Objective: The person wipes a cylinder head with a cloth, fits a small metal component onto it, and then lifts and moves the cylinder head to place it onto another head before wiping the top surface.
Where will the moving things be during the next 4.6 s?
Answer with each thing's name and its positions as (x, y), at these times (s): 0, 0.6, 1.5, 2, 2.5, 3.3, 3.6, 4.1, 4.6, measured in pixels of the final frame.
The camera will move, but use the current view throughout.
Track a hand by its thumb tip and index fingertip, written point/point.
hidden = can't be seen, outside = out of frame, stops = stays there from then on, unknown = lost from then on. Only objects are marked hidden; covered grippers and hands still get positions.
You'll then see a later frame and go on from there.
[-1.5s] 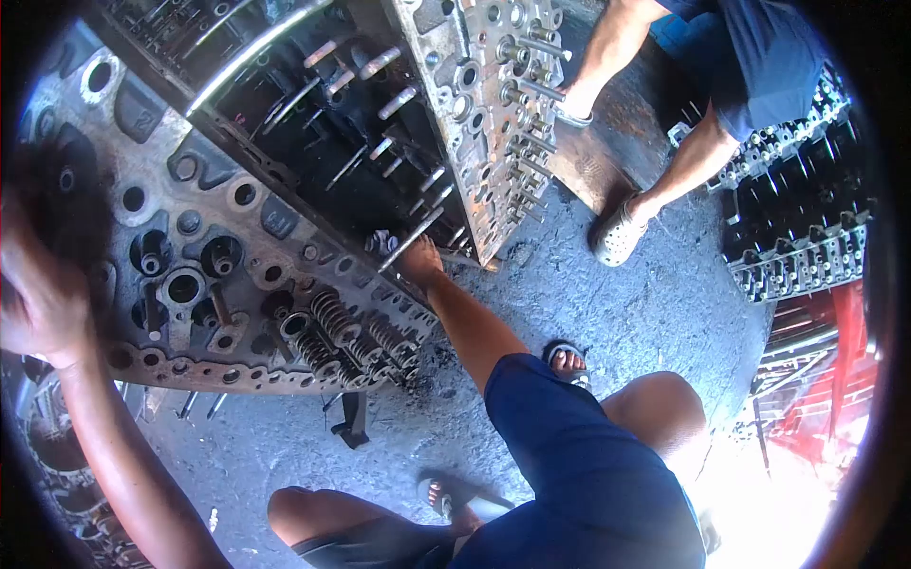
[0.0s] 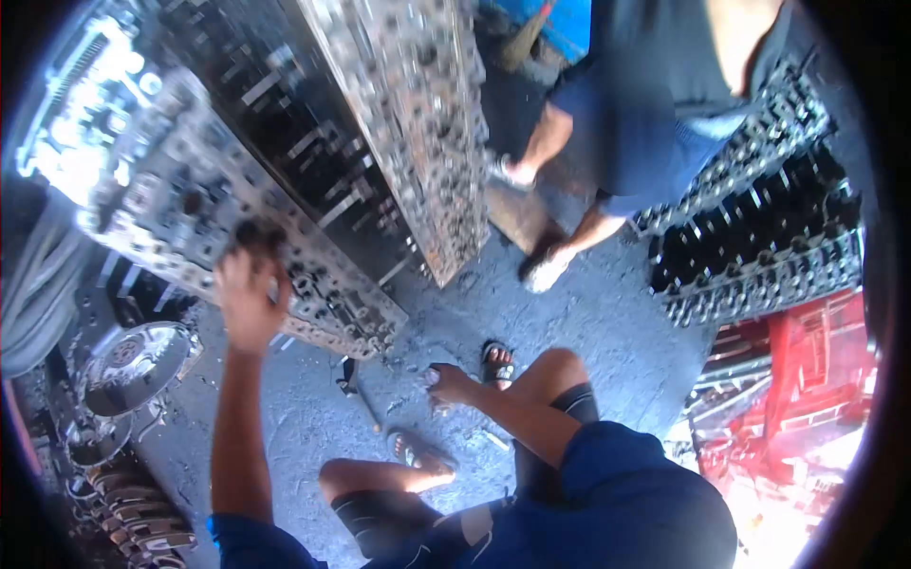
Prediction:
white cloth rag: (433, 378) (721, 201) outside outside outside outside outside outside outside
cylinder head with orange rusty end: (413, 128) (413, 128) (425, 119) (421, 118) (434, 125) (447, 122) (439, 111) (498, 86) (500, 80)
left hand: (273, 275)/(266, 260) (695, 160)/(642, 155) outside outside outside outside outside outside outside
right hand: (425, 393)/(424, 379) (761, 309)/(684, 166) outside outside outside outside outside outside outside

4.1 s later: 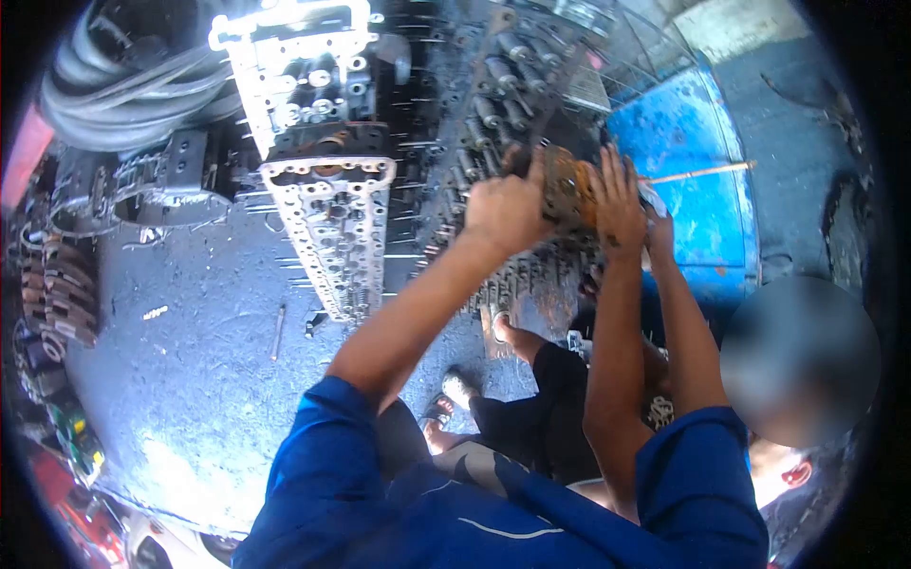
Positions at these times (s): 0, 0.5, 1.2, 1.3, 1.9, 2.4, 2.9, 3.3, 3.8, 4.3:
white cloth rag: (652, 202) (652, 196) (641, 157) (576, 142) (598, 150) (593, 228) (671, 270) (619, 249) (636, 305) (650, 344)
cylinder head with orange rusty end: (548, 235) (547, 231) (557, 241) (546, 244) (561, 233) (572, 296) (584, 340) (575, 315) (568, 324) (592, 358)
left hand: (551, 231)/(530, 149) (550, 213)/(522, 139) (538, 208)/(524, 131) (535, 211)/(520, 137) (563, 223)/(552, 156) (543, 321)/(532, 235) (540, 365)/(530, 287) (531, 359)/(520, 283) (519, 341)/(540, 264) (555, 389)/(557, 376)
right hand: (643, 202)/(639, 191) (638, 183)/(634, 176) (632, 157)/(645, 141) (576, 157)/(582, 136) (597, 161)/(600, 147) (589, 244)/(607, 214) (675, 272)/(697, 266) (622, 259)/(621, 243) (632, 314)/(636, 306) (647, 351)/(651, 345)

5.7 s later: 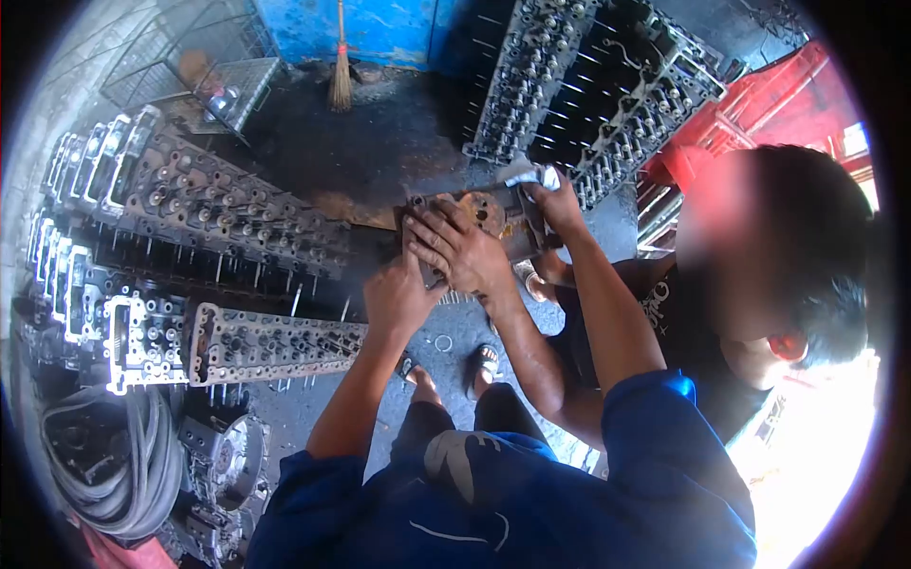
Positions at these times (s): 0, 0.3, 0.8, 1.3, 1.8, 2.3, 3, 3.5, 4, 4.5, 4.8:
white cloth rag: (528, 175) (515, 156) (460, 217) (545, 294) (587, 339) (588, 298) (623, 306) (619, 307) (571, 202) (639, 231) (632, 245)
cylinder head with orange rusty end: (470, 232) (492, 220) (450, 306) (477, 347) (514, 327) (511, 304) (552, 303) (554, 271) (505, 210) (583, 234) (579, 213)
left hand: (447, 285)/(410, 233) (494, 287)/(443, 247) (467, 378)/(420, 366) (438, 405)/(398, 355) (448, 314)/(487, 262) (442, 320)/(460, 247) (504, 333)/(520, 252) (505, 272)/(540, 206) (446, 245)/(445, 162) (533, 265)/(539, 189) (529, 211)/(556, 153)
right hand: (524, 184)/(529, 173) (521, 164)/(524, 154) (469, 233)/(469, 203) (540, 311)/(546, 293) (584, 342)/(594, 339) (580, 303)/(591, 300) (615, 312)/(624, 305) (609, 309)/(619, 308) (568, 214)/(586, 206) (632, 241)/(638, 231) (624, 249)/(634, 248)

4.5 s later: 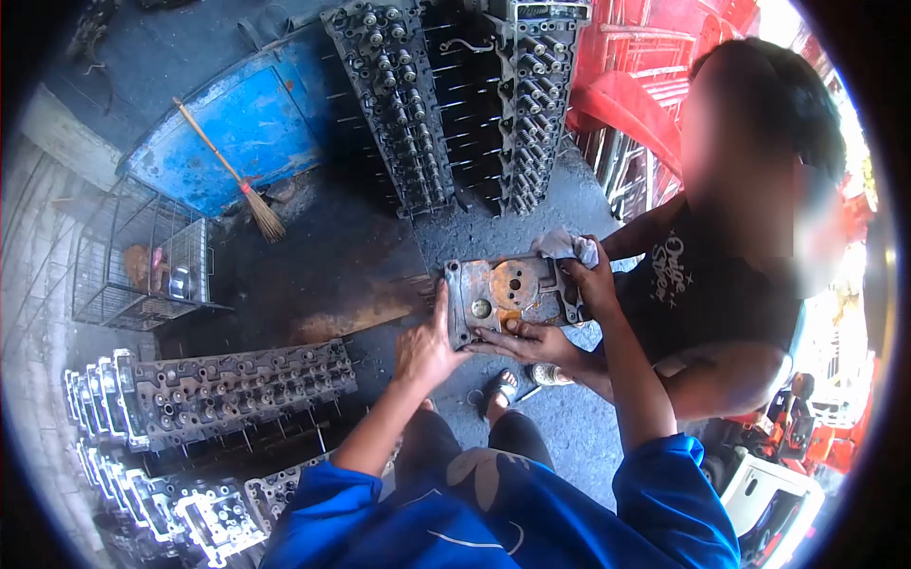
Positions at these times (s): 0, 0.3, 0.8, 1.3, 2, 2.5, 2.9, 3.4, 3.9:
white cloth rag: (568, 248) (568, 266) (471, 192) (493, 153) (472, 136) (416, 122) (483, 99) (460, 98) (432, 84)
cylinder head with orange rusty end: (505, 294) (489, 273) (406, 236) (448, 197) (409, 165) (377, 163) (443, 128) (409, 119) (407, 111)
left hand: (470, 355)/(435, 283) (440, 306)/(434, 232) (377, 296)/(347, 232) (444, 261)/(391, 210) (384, 221)/(358, 165) (377, 224)/(329, 190) (440, 179)/(393, 145) (387, 175)/(362, 127) (411, 158)/(365, 129)
right hand: (564, 264)/(568, 247) (559, 278)/(572, 266) (473, 206)/(484, 190) (498, 164)/(500, 143) (470, 145)/(480, 132) (423, 130)/(423, 114) (485, 107)/(486, 96) (459, 105)/(475, 93) (439, 88)/(445, 76)

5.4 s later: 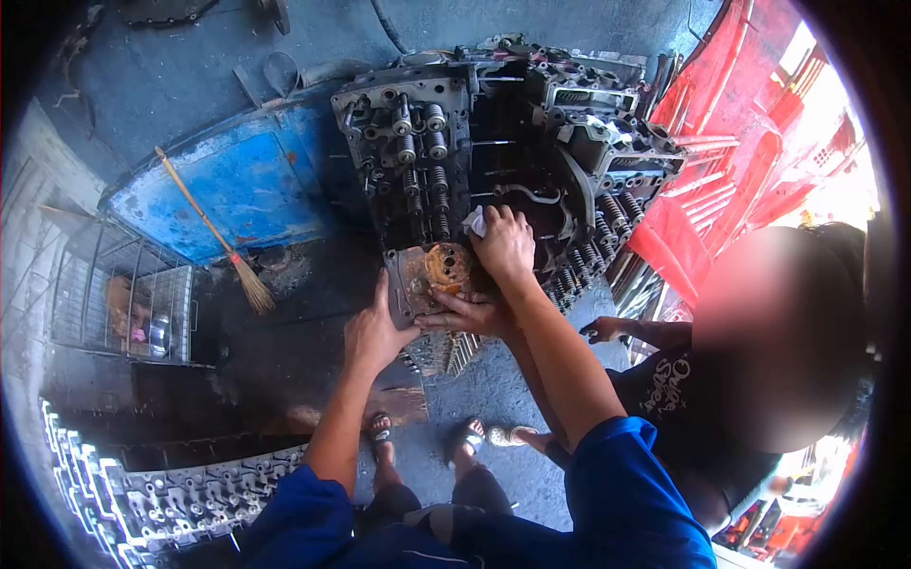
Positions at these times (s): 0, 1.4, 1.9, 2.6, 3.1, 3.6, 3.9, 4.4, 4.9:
white cloth rag: (477, 222) (486, 184) (463, 238) outside outside hidden hidden outside outside
cylinder head with orange rusty end: (444, 302) (433, 276) (421, 277) stops
left hand: (416, 329)/(379, 271) (400, 247)/(373, 197) (382, 284)/(360, 236) outside/(545, 546) outside unknown
right hand: (474, 234)/(490, 216) (439, 195)/(452, 171) (454, 266)/(473, 242) outside outside unknown

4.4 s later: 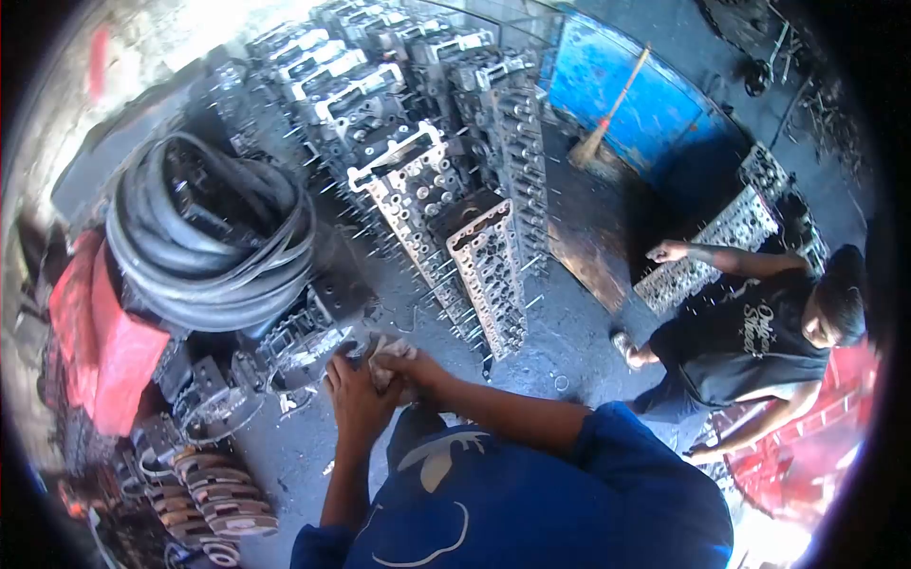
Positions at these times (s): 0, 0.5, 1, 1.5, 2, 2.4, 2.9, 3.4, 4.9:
white cloth rag: (391, 356) (496, 194) (475, 192) (485, 199) (522, 230) (555, 261) (569, 270) (599, 477) (513, 467)
cylinder head with dark brown end: (488, 277) (493, 256) (487, 272) (489, 278) (505, 297) (527, 320) (540, 313) (537, 313) (548, 312)
left hand: (390, 371)/(358, 341) (460, 233)/(458, 212) (477, 221)/(457, 202) (493, 241)/(476, 210) (527, 278)/(514, 237) (556, 312)/(546, 271) (568, 324)/(559, 285) (566, 330)/(557, 285) (384, 162)/(382, 135)
right hand: (378, 358)/(372, 351) (491, 190)/(500, 180) (469, 197)/(475, 187) (484, 206)/(491, 196) (520, 236)/(524, 222) (552, 271)/(553, 250) (565, 282)/(569, 258) (592, 478)/(596, 482) (511, 454)/(521, 462)

